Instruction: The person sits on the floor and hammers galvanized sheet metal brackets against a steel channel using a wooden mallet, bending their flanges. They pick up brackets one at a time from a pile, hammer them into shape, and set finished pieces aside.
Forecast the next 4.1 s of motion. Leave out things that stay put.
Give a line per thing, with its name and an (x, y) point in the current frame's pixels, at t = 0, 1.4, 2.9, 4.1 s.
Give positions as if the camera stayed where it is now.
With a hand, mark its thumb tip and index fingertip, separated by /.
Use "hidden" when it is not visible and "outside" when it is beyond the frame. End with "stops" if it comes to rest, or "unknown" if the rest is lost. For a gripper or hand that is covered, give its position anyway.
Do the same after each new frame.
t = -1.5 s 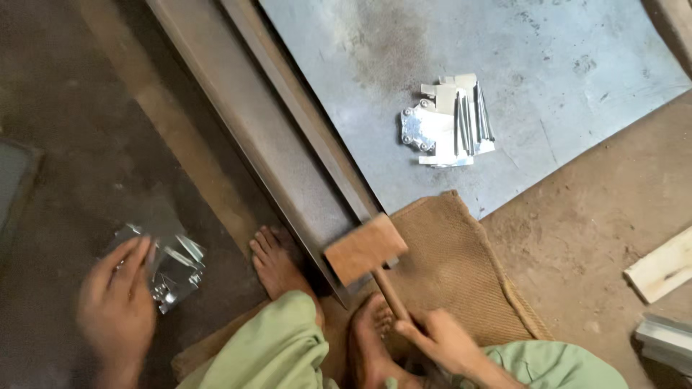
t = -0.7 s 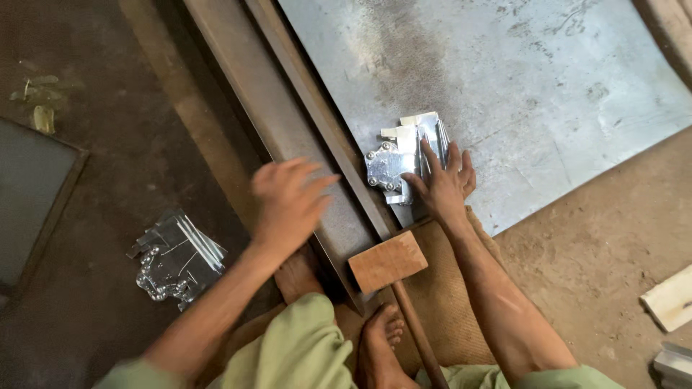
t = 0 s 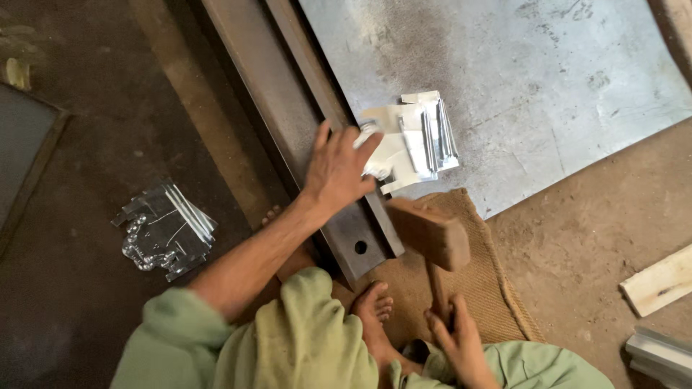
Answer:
wooden mallet: (431, 242) (374, 136) (390, 176) (406, 173)
galvanized sheet metal bracket: (389, 149) (366, 185) (343, 170) (342, 167)
left hand: (372, 183)/(376, 135) (345, 184)/(363, 173) (329, 191)/(343, 169) (336, 174)/(345, 159)
right hand: (430, 315)/(443, 313) (397, 216)/(407, 225) (411, 246)/(409, 249) (414, 214)/(415, 218)

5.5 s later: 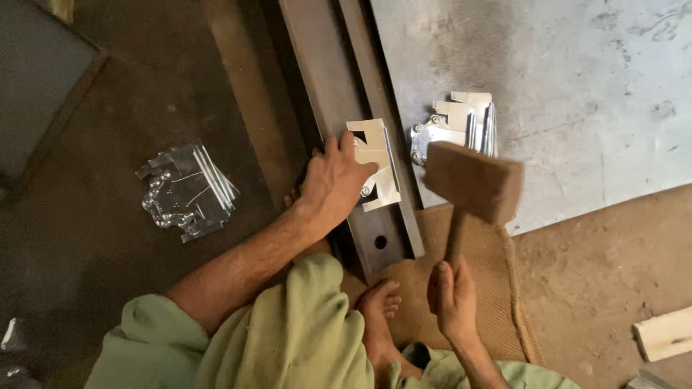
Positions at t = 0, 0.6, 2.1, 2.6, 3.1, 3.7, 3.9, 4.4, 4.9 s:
wooden mallet: (469, 191) (431, 171) (441, 166) (415, 175) (526, 263) (496, 281) (498, 279) (449, 219) (453, 219)
galvanized sheet metal bracket: (372, 164) (373, 165) (316, 172) (194, 185) (199, 190) stops
galvanized sheet metal bracket: hidden hidden hidden (452, 151) (452, 151) (467, 148) (464, 149) (392, 164) (397, 165)
left hand: (355, 176)/(372, 169) (352, 179)/(368, 173) (316, 167)/(296, 171) (222, 193)/(224, 173) (309, 170)/(311, 154) (440, 148)/(460, 121) (437, 174)/(455, 126) (373, 198)/(390, 169) (371, 187)/(392, 169)
right hand: (447, 259)/(439, 272) (430, 246)/(430, 263) (422, 247)/(420, 271) (427, 255)/(413, 277) (518, 352)/(536, 367) (504, 366)/(514, 364) (502, 363)/(516, 363) (442, 283)/(446, 293) (451, 283)/(449, 303)

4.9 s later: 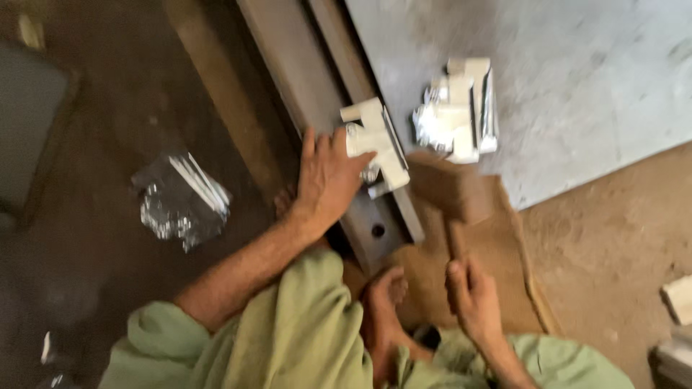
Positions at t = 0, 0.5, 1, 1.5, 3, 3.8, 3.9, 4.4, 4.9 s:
wooden mallet: (449, 196) (464, 176) (451, 139) (427, 122) (428, 138) (449, 171) (422, 144) (413, 130) (444, 203)
galvanized sheet metal bracket: (376, 147) (367, 156) (365, 155) (363, 154) (365, 154) (365, 155) (364, 155) (365, 154) (366, 174)
left hand: (356, 173)/(375, 152) (346, 185)/(362, 162) (346, 182)/(360, 163) (340, 187)/(359, 162) (344, 173)/(362, 162) (347, 173)/(364, 158) (342, 177)/(360, 163) (348, 164)/(364, 156) (353, 181)/(364, 167)
right hand: (452, 263)/(452, 283) (460, 241)/(447, 260) (449, 214)/(439, 233) (437, 209)/(428, 224) (437, 218)/(436, 237) (437, 243)/(437, 259) (430, 235)/(429, 254) (418, 217)/(423, 237) (441, 278)/(443, 288)

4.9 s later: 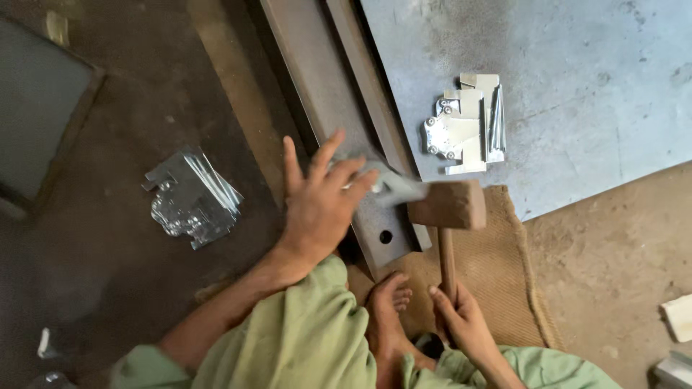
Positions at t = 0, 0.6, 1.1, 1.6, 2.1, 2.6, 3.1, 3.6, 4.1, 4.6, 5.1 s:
wooden mallet: (447, 213) (426, 145) (404, 171) (487, 255) (489, 259) (492, 265) (409, 120) (409, 125) (422, 123) (434, 176) (431, 154)
galvanized sheet metal bracket: (381, 182) (311, 178) (259, 150) (195, 197) stops
galvanized sheet metal bracket: (456, 132) (456, 132) (456, 132) (456, 132) (464, 129) (411, 148) (392, 161) (392, 163) (378, 159) stops
left hand: (363, 188)/(374, 175) (314, 172)/(287, 171) (242, 171)/(241, 168) (255, 168)/(259, 152) (438, 144)/(448, 105) (402, 170)/(413, 137) (362, 181)/(385, 165) (371, 171)/(391, 157) (359, 168)/(374, 162) (359, 187)/(376, 162) (360, 190)/(374, 162)
right hand: (442, 286)/(444, 297) (411, 226)/(411, 249) (411, 257)/(416, 267) (484, 336)/(502, 345) (484, 334)/(495, 344) (483, 334)/(498, 349) (412, 200)/(425, 207) (414, 201)/(428, 211) (431, 211)/(432, 228) (447, 256)/(446, 273) (451, 232)/(443, 251)

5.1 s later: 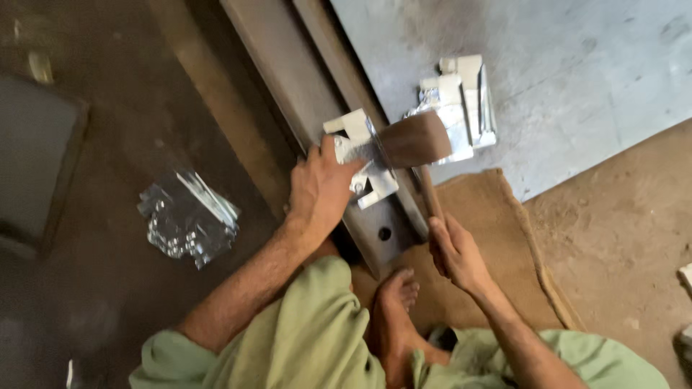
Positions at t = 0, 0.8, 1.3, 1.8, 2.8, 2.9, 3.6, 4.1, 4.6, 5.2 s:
wooden mallet: (416, 147) (410, 129) (451, 173) (463, 127) (425, 159) (459, 155) (429, 135) (441, 128) (433, 187) (467, 149)
galvanized sheet metal bracket: (362, 158) (362, 159) (362, 158) (362, 157) (360, 156) (362, 157) (361, 160) (360, 162) (346, 155) (292, 183)
left hand: (350, 191)/(361, 161) (350, 179)/(363, 159) (350, 181)/(363, 157) (347, 173)/(362, 160) (353, 172)/(361, 161) (353, 168)/(360, 157) (345, 182)/(360, 163) (347, 175)/(360, 166) (350, 165)/(345, 148) (298, 175)/(276, 187)
right hand: (446, 222)/(440, 242) (436, 211)/(430, 228) (447, 242)/(443, 257) (449, 214)/(442, 238) (446, 240)/(442, 264) (455, 240)/(448, 262) (441, 218)/(436, 239) (427, 205)/(428, 222) (446, 262)/(452, 280) (434, 228)/(433, 253)

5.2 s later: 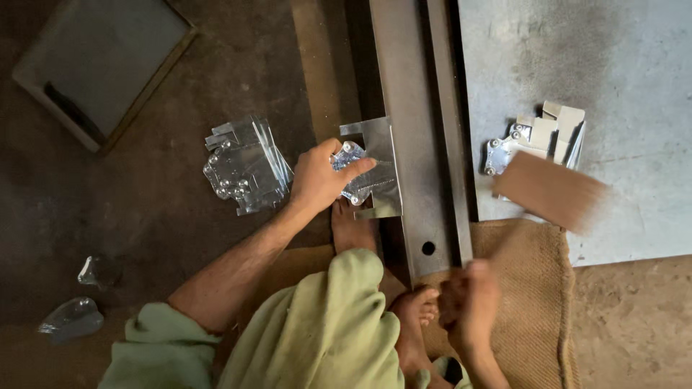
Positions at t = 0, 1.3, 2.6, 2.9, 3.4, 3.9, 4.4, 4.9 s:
wooden mallet: (546, 198) (514, 186) (470, 194) (529, 221) (488, 141) (494, 181) (580, 242) (535, 272)
galvanized sheet metal bracket: (369, 169) (370, 181) (375, 174) (440, 157) (431, 165) (432, 164) (380, 138) (245, 167)
left hand: (371, 163)/(342, 167) (373, 177)/(341, 174) (374, 164)/(370, 153) (425, 169)/(450, 161) (415, 182)/(431, 174) (411, 185)/(424, 176) (358, 171)/(363, 144) (226, 194)/(232, 159)
right hand: (481, 261)/(470, 284) (476, 255)/(462, 275) (461, 279)/(457, 293) (489, 292)/(495, 279) (482, 231)/(489, 203) (479, 270)/(494, 240) (501, 294)/(520, 291) (424, 219)/(433, 221)

